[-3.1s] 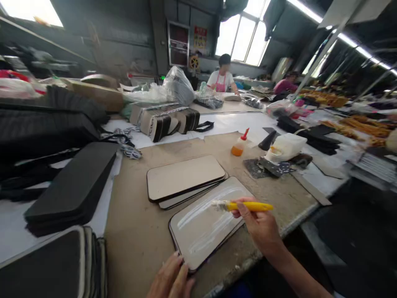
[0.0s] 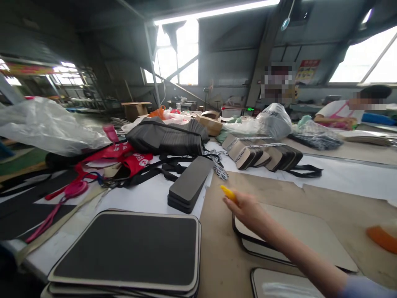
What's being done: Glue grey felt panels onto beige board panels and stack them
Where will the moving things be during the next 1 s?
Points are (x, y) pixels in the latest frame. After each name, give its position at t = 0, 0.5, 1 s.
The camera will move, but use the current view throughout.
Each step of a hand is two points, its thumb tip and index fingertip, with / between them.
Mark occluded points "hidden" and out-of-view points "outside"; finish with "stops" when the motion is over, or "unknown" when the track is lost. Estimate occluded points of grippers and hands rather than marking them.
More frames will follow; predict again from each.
yellow-handled glue brush: (230, 195) (188, 194) (181, 194)
right hand: (225, 199)/(227, 206) (189, 199)/(190, 198) (187, 199)/(187, 199)

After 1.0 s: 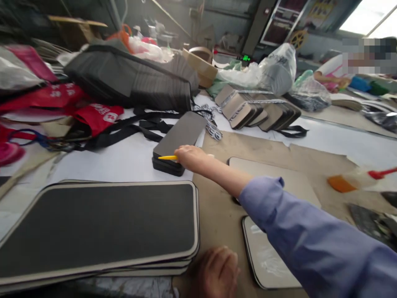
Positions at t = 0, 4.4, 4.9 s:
yellow-handled glue brush: (171, 157) (358, 252) (358, 248)
grey felt panel: (182, 135) (282, 254) (280, 254)
right hand: (180, 162)/(178, 162) (349, 249)/(351, 255) (348, 246)/(346, 250)

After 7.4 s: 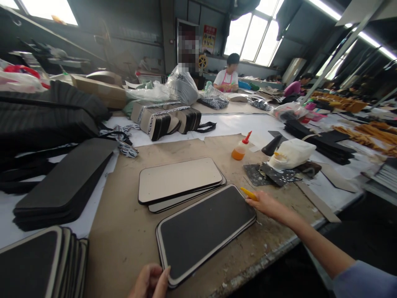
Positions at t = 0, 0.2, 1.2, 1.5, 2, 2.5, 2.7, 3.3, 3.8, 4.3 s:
yellow-handled glue brush: (251, 195) (251, 195) (251, 197) (251, 196) (345, 125) (259, 190) (246, 206) (246, 212) stops
beige board panel: (205, 232) (205, 232) (202, 244) (203, 238) (226, 207) (198, 230) (196, 236) (191, 244) (194, 238) (201, 234)
grey felt panel: (205, 232) (205, 233) (203, 242) (204, 237) (231, 195) (198, 230) (196, 236) (191, 244) (194, 238) (200, 234)

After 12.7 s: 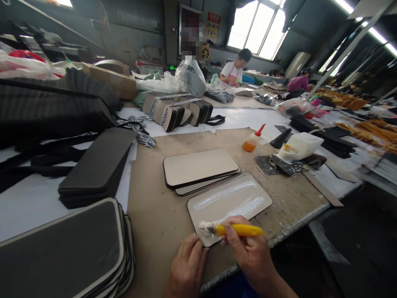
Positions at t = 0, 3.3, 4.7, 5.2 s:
yellow-handled glue brush: (231, 229) (197, 88) (284, 203) (270, 203)
grey felt panel: (99, 159) (148, 101) (213, 224) (210, 224)
left hand: (202, 252)/(204, 244) (165, 240)/(164, 226) unknown
right hand: (227, 227)/(222, 228) (179, 107)/(185, 109) (270, 200)/(271, 213) (260, 207)/(262, 208)

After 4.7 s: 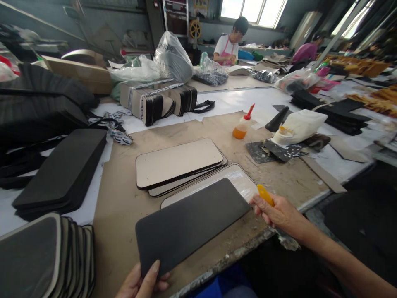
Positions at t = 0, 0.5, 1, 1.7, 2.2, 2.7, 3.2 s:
yellow-handled glue brush: (268, 199) (255, 197) (260, 182) stops
grey felt panel: (189, 225) (190, 224) (207, 207) (209, 206) (215, 202) (208, 206) (213, 203)
right hand: (252, 196)/(255, 210) (244, 203)/(247, 203) (254, 186)/(259, 192) (251, 187)/(255, 192) (251, 186)/(253, 190) (251, 186)/(254, 191) (251, 186)/(257, 190)

